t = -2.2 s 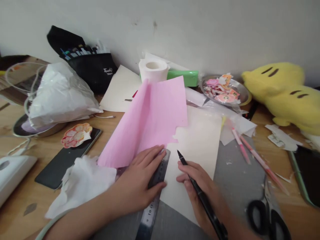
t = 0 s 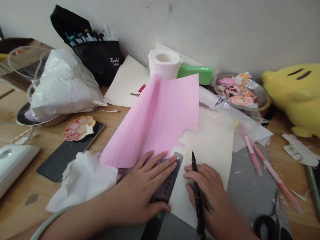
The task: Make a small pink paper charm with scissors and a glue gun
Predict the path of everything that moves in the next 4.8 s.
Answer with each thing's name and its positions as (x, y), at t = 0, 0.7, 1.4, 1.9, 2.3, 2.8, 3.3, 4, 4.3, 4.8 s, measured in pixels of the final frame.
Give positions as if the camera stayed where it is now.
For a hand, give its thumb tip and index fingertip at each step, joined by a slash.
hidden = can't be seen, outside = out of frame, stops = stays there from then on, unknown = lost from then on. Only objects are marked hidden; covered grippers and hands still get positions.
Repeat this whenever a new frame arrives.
black marker pen: (198, 195) (204, 197) (212, 199) (219, 208) (220, 211) (219, 208) (218, 207) (218, 208) (219, 206) (216, 203)
steel ruler: (162, 200) (161, 199) (162, 197) (159, 210) (159, 211) (160, 204) (160, 203) (161, 202) (161, 201) (162, 199)
left hand: (167, 207)/(180, 165) (162, 227)/(177, 167) (165, 223)/(177, 165) (167, 230)/(175, 166) (166, 237)/(171, 171) (165, 234)/(168, 172) (164, 236)/(172, 162) (164, 233)/(175, 164) (164, 231)/(172, 171) (162, 231)/(173, 172)
right hand: (190, 185)/(183, 179) (193, 184)/(185, 170) (198, 186)/(188, 181) (197, 189)/(188, 183) (196, 192)/(188, 184) (195, 190)/(188, 181) (195, 189)/(187, 181) (194, 190)/(186, 179) (195, 190)/(188, 178) (196, 187)/(190, 180)

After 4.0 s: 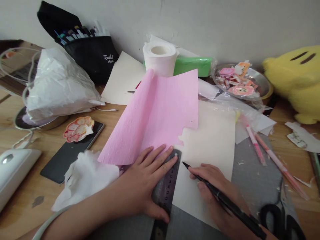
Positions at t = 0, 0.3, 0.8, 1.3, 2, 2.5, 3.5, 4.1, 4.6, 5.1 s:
black marker pen: (222, 199) (224, 198) (221, 195) (220, 195) (217, 198) (218, 199) (218, 204) (219, 205) stops
left hand: (170, 226)/(177, 159) (170, 225)/(175, 166) (168, 224)/(176, 167) (167, 223)/(177, 166) (165, 220)/(178, 166) (166, 203)/(178, 166) (164, 194)/(178, 168) (164, 193)/(178, 167) (164, 191)/(178, 167) (166, 187)/(178, 167)
right hand: (198, 184)/(189, 173) (199, 184)/(191, 172) (200, 180)/(193, 174) (199, 180)/(192, 175) (198, 182)/(191, 177) (199, 185)/(191, 178) (199, 188)/(189, 186) (198, 193)/(188, 188) stops

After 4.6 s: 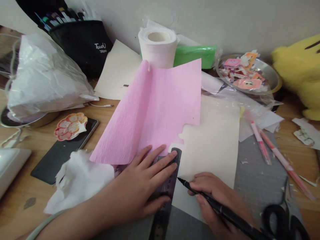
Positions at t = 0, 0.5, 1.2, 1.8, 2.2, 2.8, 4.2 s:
black marker pen: (223, 211) (224, 211) (224, 205) (221, 201) (221, 206) (221, 211) (221, 213)
right hand: (199, 194)/(190, 190) (198, 195)/(189, 189) (201, 190)/(194, 184) (199, 183)/(191, 177) (199, 190)/(190, 184) (199, 194)/(190, 191) (198, 199)/(188, 196)

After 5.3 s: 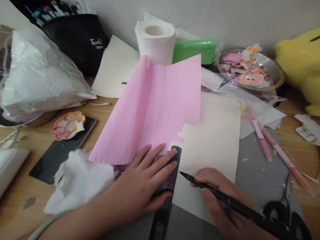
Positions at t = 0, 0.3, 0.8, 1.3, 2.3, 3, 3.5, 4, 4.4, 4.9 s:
black marker pen: (234, 204) (239, 193) (240, 204) outside (226, 212) (225, 204) (304, 194) (262, 203) (232, 209) (232, 207)
steel ruler: (165, 197) (164, 199) (161, 216) outside (206, 208) (202, 202) (216, 205) (218, 206) (209, 204) (208, 204)
black-handled scissors: (286, 209) (286, 209) (286, 209) (286, 209) (286, 209) (286, 209) (286, 209) (290, 201) (294, 191) (294, 191)
left hand: (165, 186)/(178, 165) (163, 188)/(176, 165) (165, 195)/(177, 171) (165, 207)/(167, 164) (169, 201)/(176, 188) (166, 192)/(177, 189) (165, 190)/(176, 190) (165, 192)/(176, 190) (165, 193)/(173, 192) (166, 191)/(174, 191)
right hand: (204, 188)/(196, 183) (206, 181)/(198, 177) (216, 180)/(205, 173) (166, 234)/(181, 234) (216, 212)/(210, 206) (213, 208)/(206, 203) (266, 183)/(279, 183) unknown

